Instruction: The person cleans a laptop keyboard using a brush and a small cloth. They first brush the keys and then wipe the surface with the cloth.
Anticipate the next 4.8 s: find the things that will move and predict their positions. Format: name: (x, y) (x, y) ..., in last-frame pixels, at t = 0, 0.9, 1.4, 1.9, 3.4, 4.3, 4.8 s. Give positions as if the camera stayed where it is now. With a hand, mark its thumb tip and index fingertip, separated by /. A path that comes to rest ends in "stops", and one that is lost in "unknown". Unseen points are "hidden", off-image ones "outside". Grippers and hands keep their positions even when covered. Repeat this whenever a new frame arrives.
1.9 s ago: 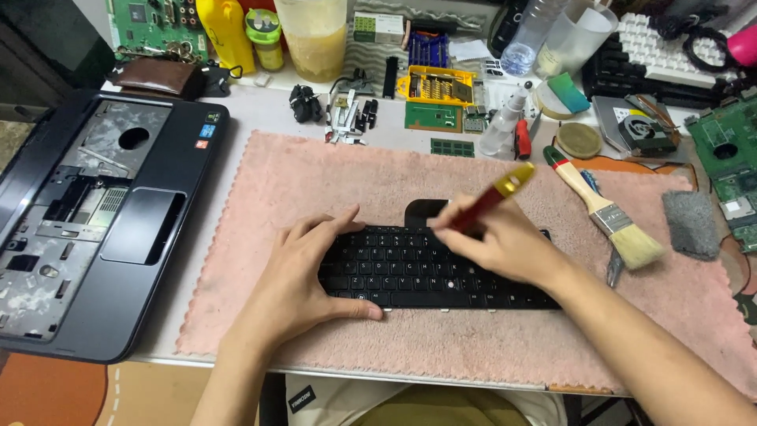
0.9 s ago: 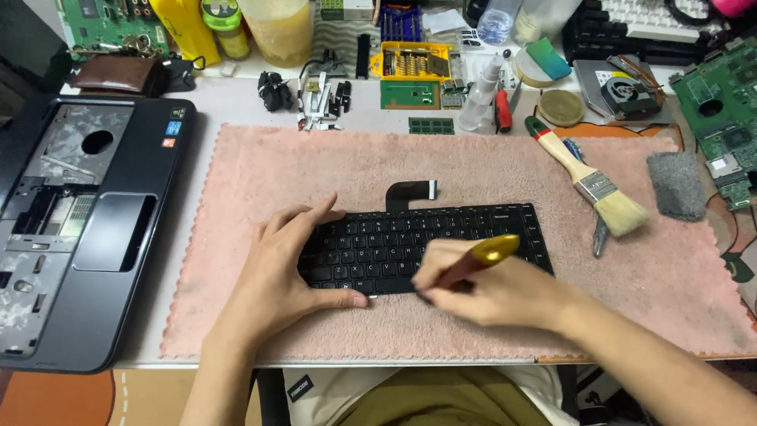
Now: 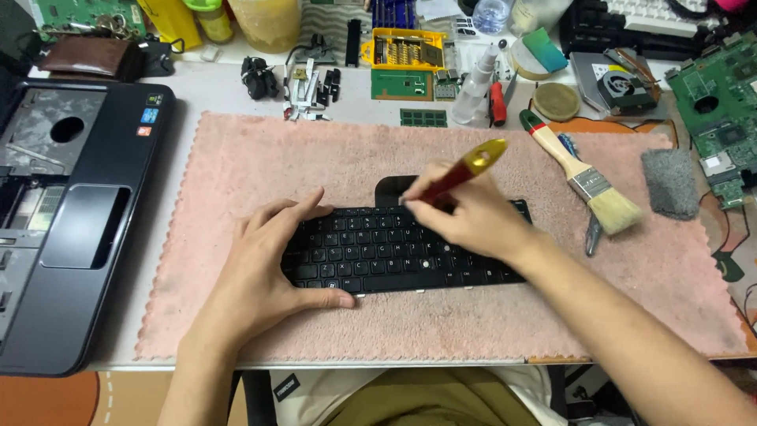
red and gold handled brush: (450, 180) (466, 191) (483, 195) (456, 241) (508, 233) (532, 187) (503, 185)
black laptop keyboard: (393, 246) (407, 245) (411, 245) (407, 243) (399, 248) stops
left hand: (351, 313)/(325, 190) (388, 304)/(361, 202) (415, 290)/(393, 202) (415, 293)/(390, 208) stops
right hand: (409, 207)/(407, 204) (426, 217)/(426, 217) (445, 221)/(448, 224) (416, 250)/(429, 267) (447, 246)/(455, 256) (483, 216)/(480, 215) (457, 207)/(456, 208)

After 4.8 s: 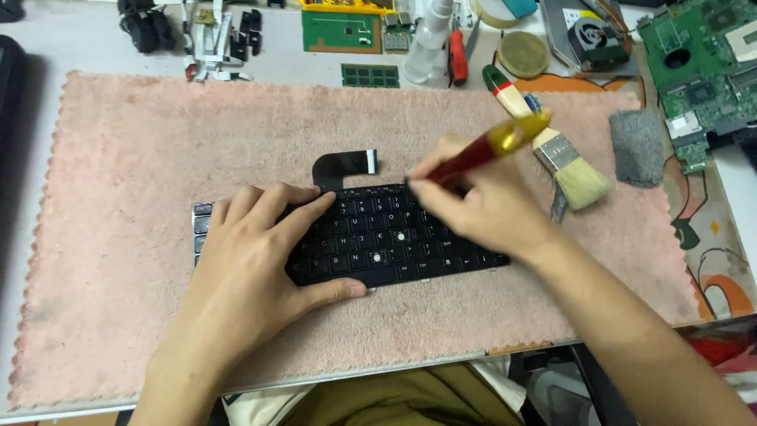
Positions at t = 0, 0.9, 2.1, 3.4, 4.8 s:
red and gold handled brush: (466, 159) (526, 244) (548, 185) (519, 179) (699, 204)
black laptop keyboard: (345, 238) (351, 237) (341, 236) (321, 240) (357, 232)
left hand: (364, 295)/(330, 193) (365, 294)/(332, 193) (362, 294)/(333, 197) (345, 297)/(319, 196) (331, 273)/(308, 204)
right hand: (414, 186)/(413, 186) (455, 272)/(449, 273) (479, 211)/(478, 210) (464, 209)/(465, 207) (600, 218)/(597, 209)

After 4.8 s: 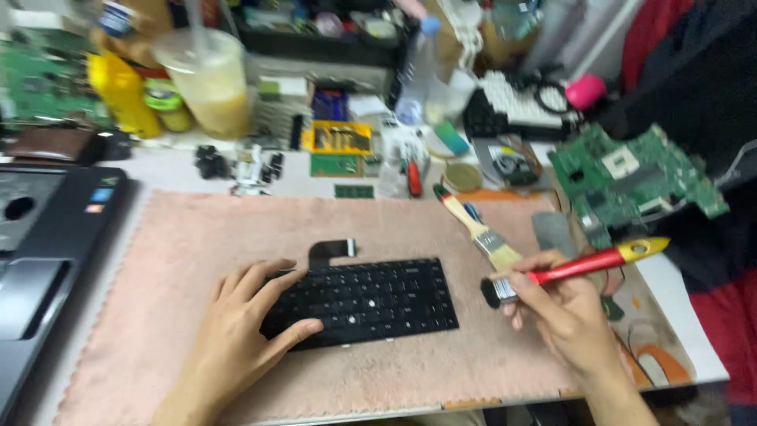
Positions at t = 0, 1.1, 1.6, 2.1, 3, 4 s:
red and gold handled brush: (574, 267) (358, 279) (381, 281) (378, 291) (580, 276) (494, 292)
black laptop keyboard: (343, 303) (357, 295) stops
left hand: (317, 325)/(304, 272) (206, 299)/(204, 291) (248, 346)/(250, 324) (232, 322)/(235, 325) (468, 116)/(465, 125) (375, 163)/(378, 170)
right hand: (515, 281)/(513, 275) (343, 258)/(338, 273) (343, 264)/(337, 273) (331, 276)/(329, 274) (538, 249)/(534, 248) (440, 282)/(435, 286)

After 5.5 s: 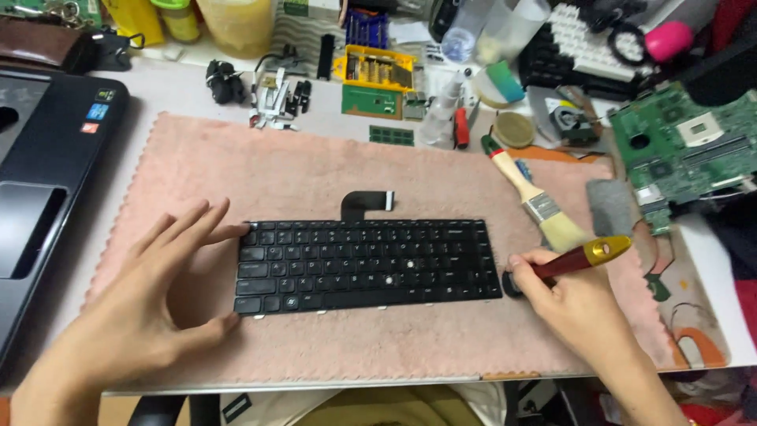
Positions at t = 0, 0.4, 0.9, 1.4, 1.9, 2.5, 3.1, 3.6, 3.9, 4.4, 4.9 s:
red and gold handled brush: (561, 265) (527, 246) (261, 252) (339, 237) (559, 230) (321, 200) (389, 187) (545, 197) (450, 183) (218, 172) (353, 140)
left hand: (233, 324)/(228, 210) (233, 328)/(228, 205) (227, 323)/(227, 209) (234, 324)/(219, 203) (229, 326)/(218, 204) (233, 326)/(225, 214) (228, 326)/(210, 203) (229, 329)/(207, 199) (231, 327)/(207, 199) (241, 329)/(155, 186) (237, 324)/(194, 191)
right hand: (517, 264)/(516, 282) (478, 246)/(472, 264) (223, 259)/(237, 303) (295, 247)/(318, 290) (510, 235)/(503, 243) (289, 218)/(308, 255) (340, 206)/(343, 237) (500, 203)/(499, 219) (411, 195)/(403, 212) (191, 194)/(217, 217) (351, 158)/(355, 141)

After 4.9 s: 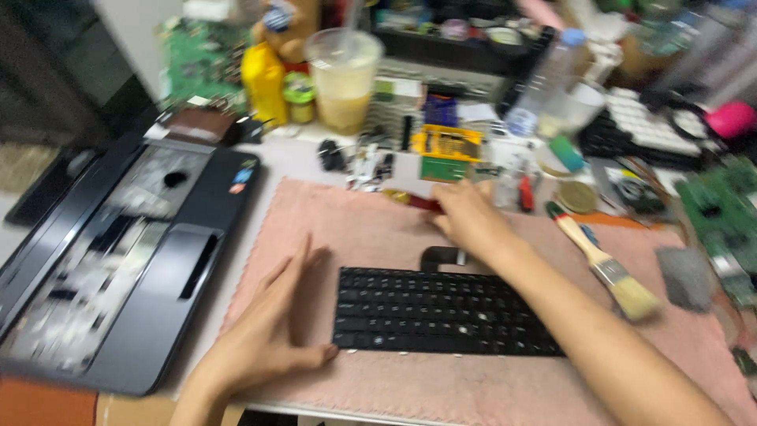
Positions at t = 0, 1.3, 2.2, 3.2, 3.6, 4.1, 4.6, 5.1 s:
small gray cloth: (685, 278) (713, 276) (449, 262) (360, 256) (360, 258) (380, 273) (427, 280) (495, 284)
black laptop keyboard: (450, 312) (450, 312) (450, 312) (437, 313) (435, 318) (440, 311) (452, 312) (443, 317)
left hand: (331, 358)/(309, 242) (494, 328)/(492, 278) (363, 325)/(370, 303) (350, 341)/(329, 293) (349, 336)/(331, 294) (353, 331)/(333, 299) (359, 339)/(341, 302) (347, 351)/(331, 309)
right hand: (425, 219)/(429, 204) (710, 293)/(756, 244) (430, 244)/(420, 235) (349, 269)/(353, 262) (348, 273)/(353, 267) (396, 274)/(387, 272) (444, 283)/(441, 278) (509, 289)/(512, 284)

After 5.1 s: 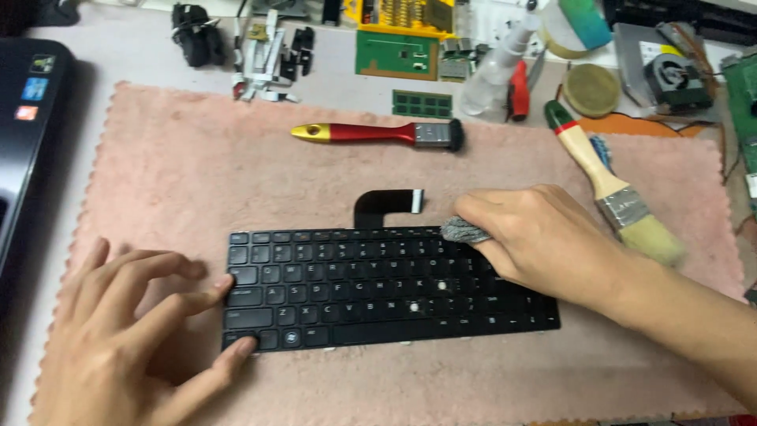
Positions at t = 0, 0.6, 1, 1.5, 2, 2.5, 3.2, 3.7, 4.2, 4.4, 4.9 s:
small gray cloth: (462, 231) (592, 202) (387, 210) (251, 245) (269, 246) (314, 246) (400, 244) (480, 244) (564, 237) (567, 213) (254, 260)
left hand: (252, 351)/(222, 297) (208, 313)/(220, 283) (232, 307)/(201, 233) (251, 330)/(185, 192) (254, 328)/(187, 195) (251, 330)/(200, 200) (251, 326)/(204, 203) (251, 327)/(210, 209) (244, 326)/(204, 204) (240, 319)/(205, 203) (240, 326)/(193, 198)
right hand: (481, 238)/(486, 233) (572, 219)/(567, 208) (365, 229)/(371, 221) (269, 247)/(269, 248) (303, 243)/(298, 247) (339, 243)/(343, 249) (425, 245)/(430, 247) (496, 247)/(515, 250) (579, 244)/(596, 250) (543, 228)/(554, 212) (248, 271)/(233, 254)

